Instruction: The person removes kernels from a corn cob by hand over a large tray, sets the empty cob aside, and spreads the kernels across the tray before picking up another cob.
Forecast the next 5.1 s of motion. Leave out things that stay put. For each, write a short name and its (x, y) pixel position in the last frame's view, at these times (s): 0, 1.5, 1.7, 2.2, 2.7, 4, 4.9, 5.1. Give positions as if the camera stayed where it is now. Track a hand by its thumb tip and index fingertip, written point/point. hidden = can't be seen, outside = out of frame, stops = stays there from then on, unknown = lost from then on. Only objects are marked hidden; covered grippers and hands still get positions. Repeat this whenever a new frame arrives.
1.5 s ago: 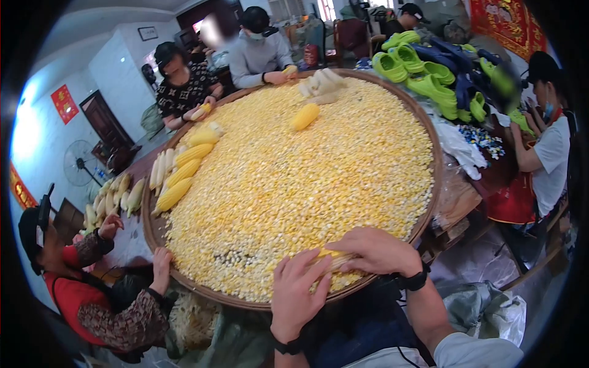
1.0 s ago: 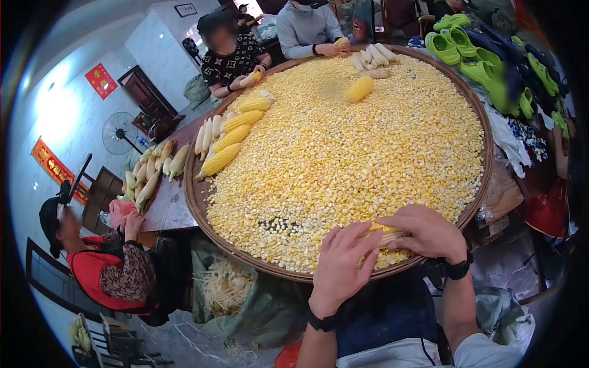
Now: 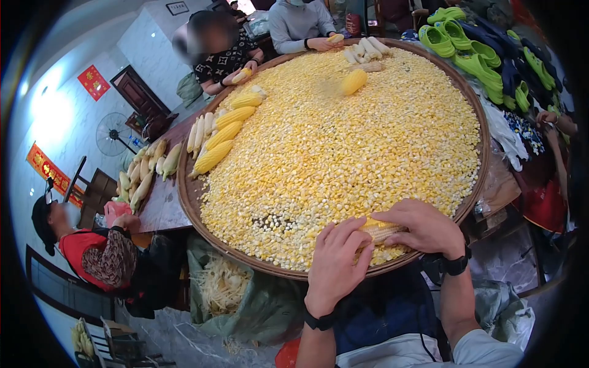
left hand: (371, 247)/(369, 234) (372, 248)/(371, 231) (375, 244)/(372, 224) (375, 237)/(376, 220) (377, 239)/(379, 221) (375, 240)/(377, 224) (373, 239)/(372, 228) (375, 237)/(370, 228)

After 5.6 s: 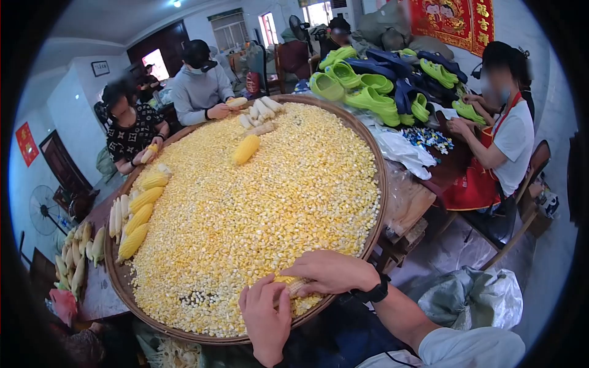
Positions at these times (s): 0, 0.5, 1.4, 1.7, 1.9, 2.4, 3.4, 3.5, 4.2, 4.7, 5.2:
partly shelled corn cob: (291, 285) (291, 286) (292, 285) (290, 284) (291, 283) (280, 290) (289, 284) stops
left hand: (287, 293)/(280, 288) (290, 294)/(283, 282) (289, 292)/(286, 280) (289, 292)/(284, 284) (287, 290)/(283, 284) (257, 293)/(251, 284) (290, 289)/(284, 283) (291, 289)/(285, 281) (285, 288)/(278, 268) (293, 293)/(291, 278) (294, 291)/(290, 283)

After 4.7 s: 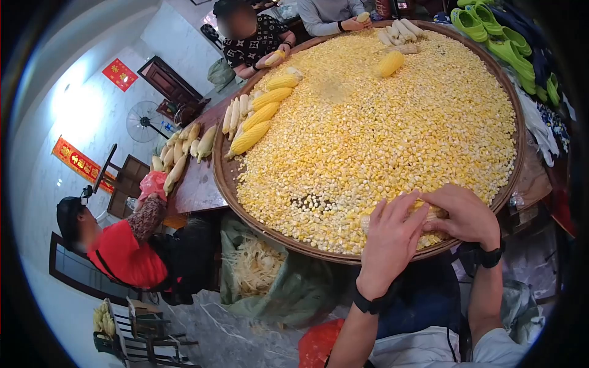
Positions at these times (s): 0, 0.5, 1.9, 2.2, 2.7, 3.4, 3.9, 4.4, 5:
partly shelled corn cob: (423, 216) (420, 216) (443, 166) (431, 174) (382, 227) (281, 272) (300, 287) (301, 288) (311, 304)
left hand: (420, 224)/(425, 206) (423, 222)/(423, 212) (388, 246)/(395, 212) (406, 213)/(391, 172) (368, 253)/(360, 213) (305, 290)/(268, 268) (317, 311)/(280, 288) (315, 314)/(282, 294) (324, 320)/(295, 301)
right hand: (428, 230)/(421, 196) (426, 229)/(421, 200) (466, 179)/(465, 152) (463, 184)/(460, 156) (435, 229)/(410, 193) (435, 212)/(412, 213) (373, 167)/(350, 159) (359, 127)/(343, 119) (354, 254)/(328, 251)

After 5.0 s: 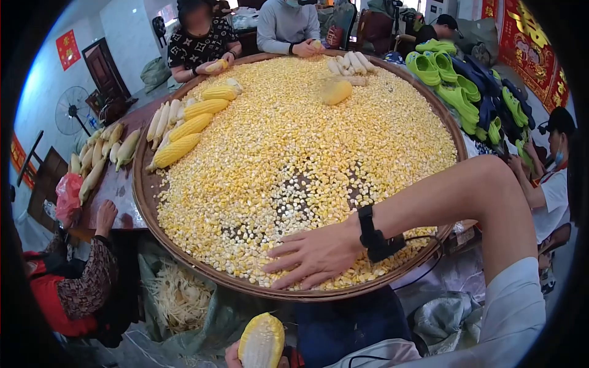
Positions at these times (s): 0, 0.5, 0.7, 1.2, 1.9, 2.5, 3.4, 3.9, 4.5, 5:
partly shelled corn cob: (261, 343) (268, 335) (271, 332) (282, 333) (280, 335) (283, 343) (306, 335) (295, 334) (348, 282) (329, 251)
left hand: (281, 357)/(243, 342) (289, 357)/(249, 339) (291, 356)/(251, 336) (294, 356)/(260, 339) (291, 359)/(255, 345) (298, 360)/(262, 341) (320, 361)/(283, 343) (308, 363)/(272, 345) (344, 312)/(316, 281) (329, 284)/(304, 253)
right hand: (303, 289)/(273, 287) (271, 184)/(249, 173) (253, 201)/(234, 191) (228, 206)/(207, 191) (187, 194)/(182, 179) (312, 252)/(281, 236) (291, 202)/(285, 172) (261, 184)/(252, 169) (407, 235)/(384, 217) (390, 169)/(387, 166)

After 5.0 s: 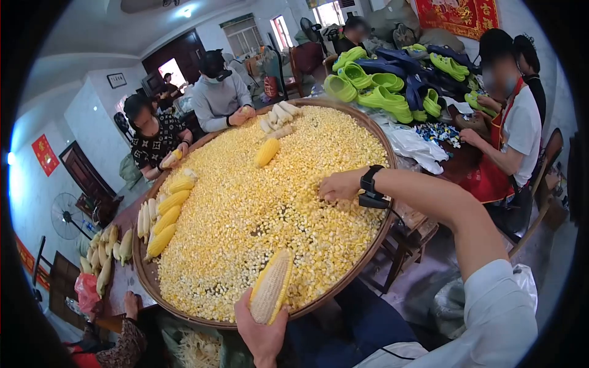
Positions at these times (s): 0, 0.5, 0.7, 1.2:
right hand: (324, 200)/(323, 198) (328, 182)/(320, 175) (332, 163)/(330, 158) (308, 235)/(291, 228)

